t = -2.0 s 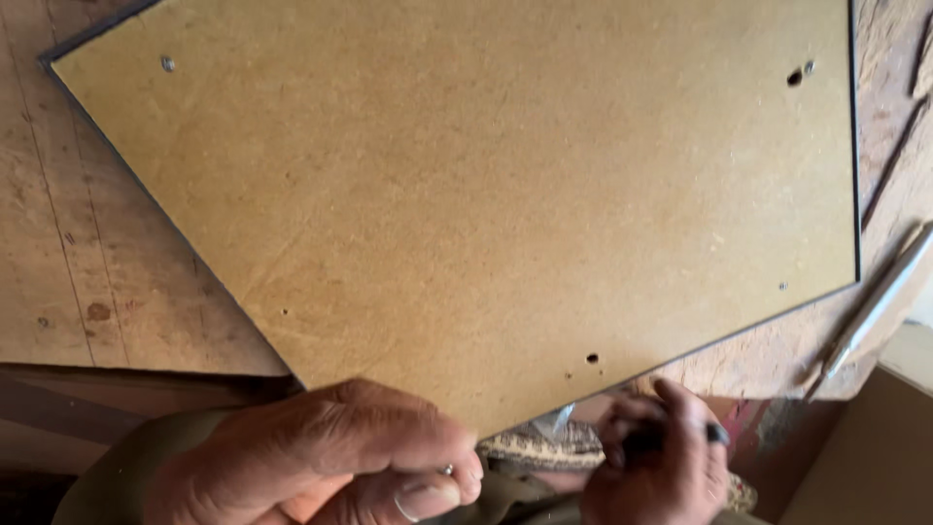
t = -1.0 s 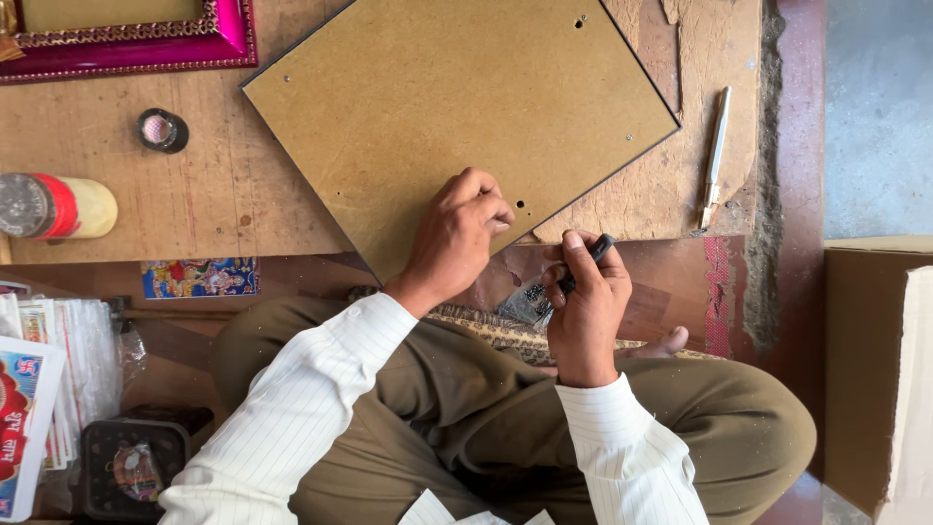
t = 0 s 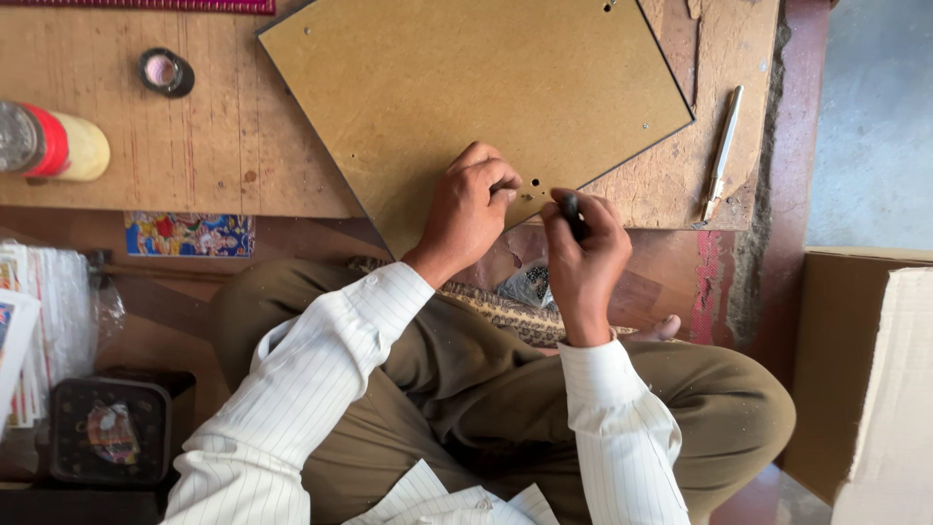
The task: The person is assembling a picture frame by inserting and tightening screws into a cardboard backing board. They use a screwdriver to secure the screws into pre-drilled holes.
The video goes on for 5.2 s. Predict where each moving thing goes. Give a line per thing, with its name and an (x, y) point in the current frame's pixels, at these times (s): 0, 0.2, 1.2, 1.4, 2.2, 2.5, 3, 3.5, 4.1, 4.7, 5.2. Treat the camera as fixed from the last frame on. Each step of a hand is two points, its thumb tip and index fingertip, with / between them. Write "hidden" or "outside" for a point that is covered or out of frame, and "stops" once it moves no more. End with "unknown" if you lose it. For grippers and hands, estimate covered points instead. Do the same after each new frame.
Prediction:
black-handled screwdriver: (570, 211) (558, 217) (562, 214) (559, 212) (567, 198) (567, 201) (567, 198) (553, 200) (561, 195) stops
right hand: (556, 209)/(561, 199) (540, 207)/(548, 193) (538, 205)/(541, 195) (534, 204)/(540, 193) (537, 199)/(537, 198) (541, 201)/(536, 198) (541, 197)/(537, 195) (539, 201)/(540, 193) stops

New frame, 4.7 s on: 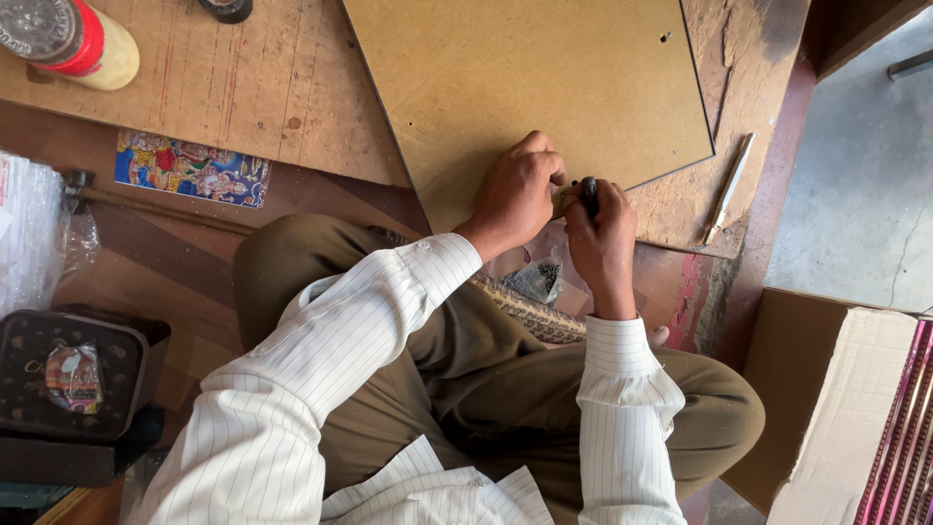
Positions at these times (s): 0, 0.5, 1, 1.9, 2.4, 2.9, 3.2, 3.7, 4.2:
black-handled screwdriver: (589, 195) (589, 194) (590, 189) (630, 228) (616, 224) (621, 224) (622, 222) (622, 222) (619, 234)
left hand: (543, 182)/(552, 185) (548, 185)/(555, 187) (553, 181)/(555, 187) stops
right hand: (576, 202)/(572, 199) (573, 199)/(574, 198) (576, 193)/(577, 195) (627, 223)/(681, 190) (619, 233)/(642, 201) (619, 225)/(648, 202) (621, 221)/(650, 199) (621, 221)/(642, 211) (609, 223)/(628, 226)

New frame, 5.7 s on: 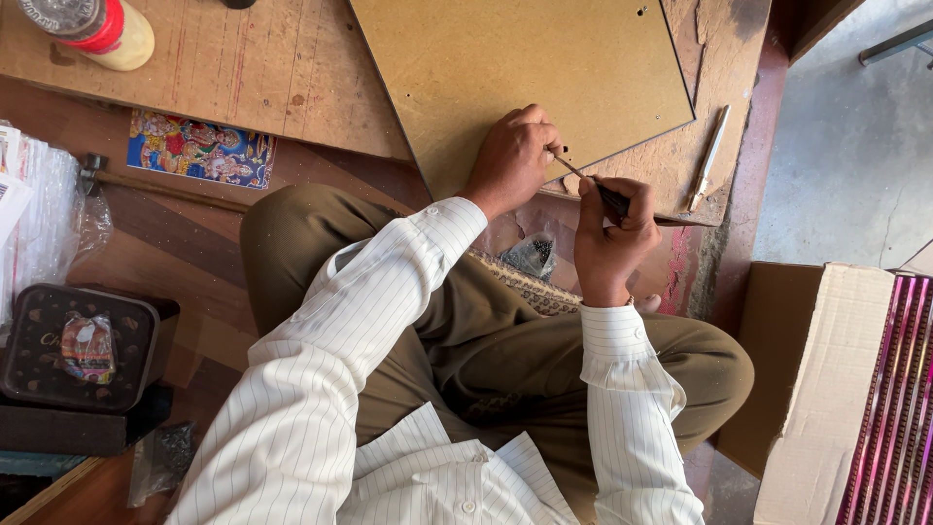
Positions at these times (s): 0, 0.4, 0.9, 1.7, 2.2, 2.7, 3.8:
black-handled screwdriver: (601, 191) (603, 194) (608, 195) (611, 192) (619, 192) (620, 193) (609, 195)
right hand: (585, 182)/(604, 186) (592, 182)/(608, 191) (596, 183)/(612, 189) (599, 182)/(615, 188) (608, 181)/(622, 187) (609, 182)/(623, 188) (601, 182)/(614, 195)

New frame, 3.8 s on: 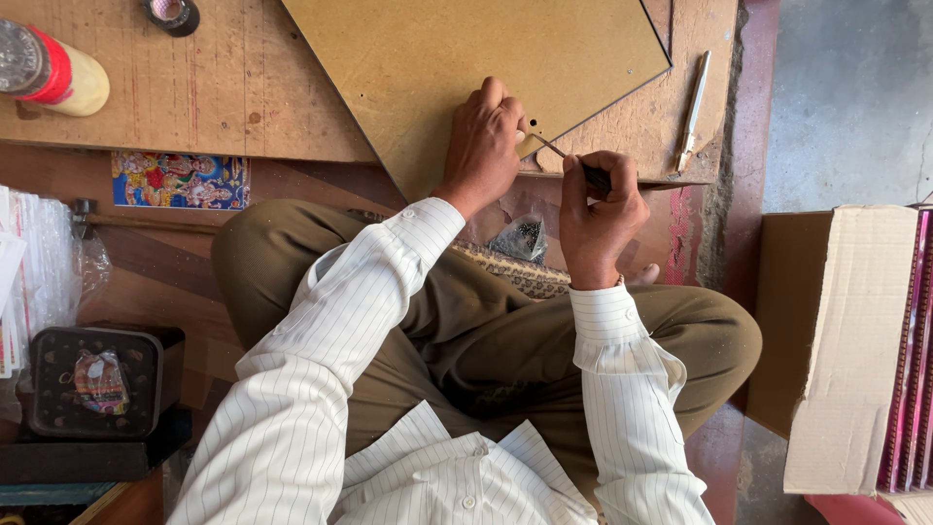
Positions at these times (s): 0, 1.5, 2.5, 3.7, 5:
black-handled screwdriver: (582, 168) (549, 179) (552, 159) (555, 156) (552, 141)
left hand: (509, 132)/(515, 130) (508, 115)/(508, 116) (512, 122)/(518, 116) stops
right hand: (571, 156)/(586, 167) (545, 181)/(548, 165) (556, 167)/(562, 165) (562, 159)/(560, 154) (571, 171)/(551, 140)

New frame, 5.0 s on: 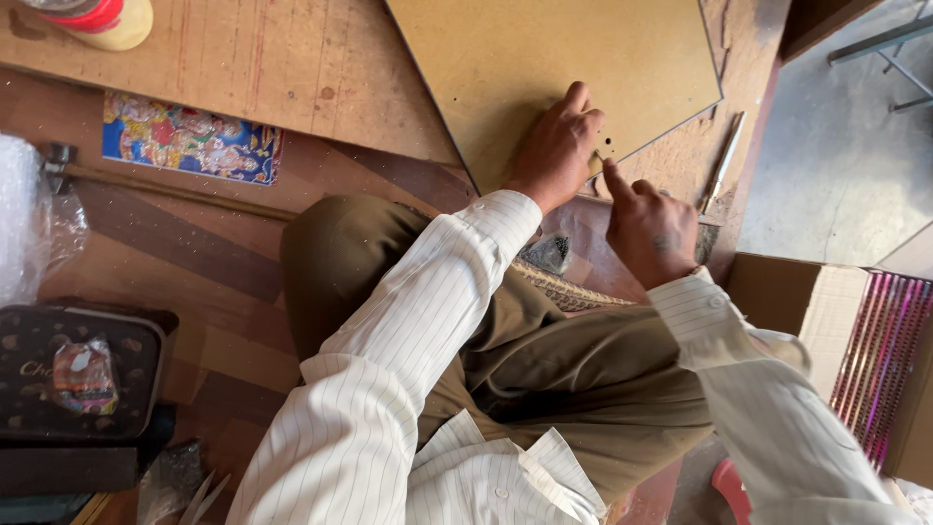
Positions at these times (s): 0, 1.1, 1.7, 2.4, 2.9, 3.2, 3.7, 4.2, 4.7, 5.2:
black-handled screwdriver: (604, 166) (603, 170) (609, 190) (608, 181) (633, 188) (607, 198) (606, 191) (600, 185) (665, 198) (690, 232)
left hand: (578, 140)/(586, 133) (573, 147)/(588, 136) (567, 140)/(591, 126) (563, 137)/(587, 121) (567, 122)/(588, 115) (588, 134)/(588, 136) (586, 133)/(593, 138) (595, 124)/(592, 118) (602, 112)/(592, 108) (616, 124)/(622, 105)
right hand: (616, 198)/(603, 166) (607, 192)/(602, 163) (603, 199)/(610, 170) (597, 201)/(596, 168) (598, 207)/(606, 186) (597, 204)/(608, 178) (597, 197)/(602, 172) (595, 195)/(595, 177) (649, 203)/(654, 189) (684, 237)/(691, 226)

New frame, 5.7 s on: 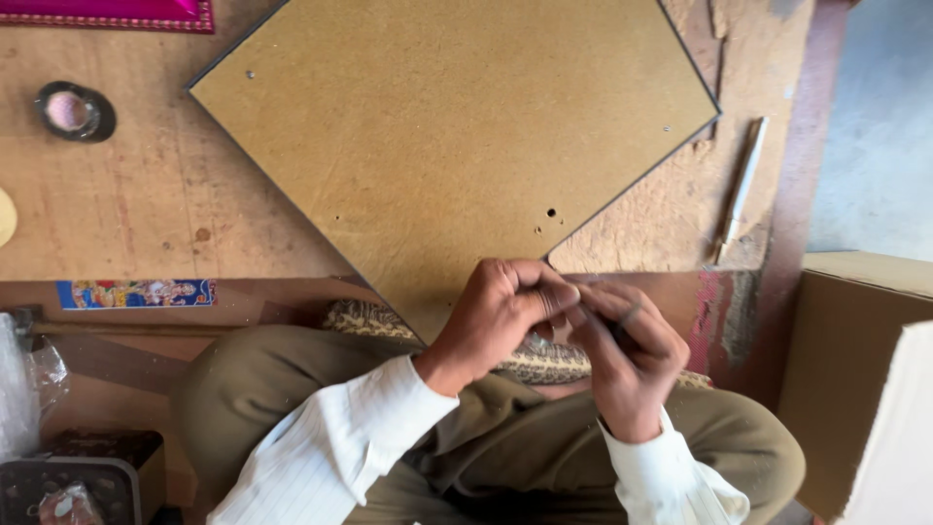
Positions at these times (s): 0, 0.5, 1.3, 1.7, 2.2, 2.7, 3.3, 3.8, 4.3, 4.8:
black-handled screwdriver: (609, 322) (589, 239) (591, 238) (583, 242) (578, 234) (582, 223) (584, 218) (578, 291) (570, 281) (558, 275)
left hand: (571, 292)/(574, 306) (524, 196)/(517, 196) (535, 204)/(528, 193) (528, 208)/(528, 196) (521, 219)/(529, 207) (524, 218)/(526, 206) (527, 213)/(533, 213) (521, 200)/(529, 209) (530, 208)/(543, 215) (530, 208)/(544, 212)
right hand: (579, 310)/(582, 291) (560, 235)/(562, 228) (553, 236)/(556, 228) (553, 242)/(555, 230) (560, 240)/(558, 225) (555, 230)/(554, 225) (554, 226)/(553, 221) (570, 307)/(577, 273) (576, 302)/(575, 266) (568, 301)/(561, 264)

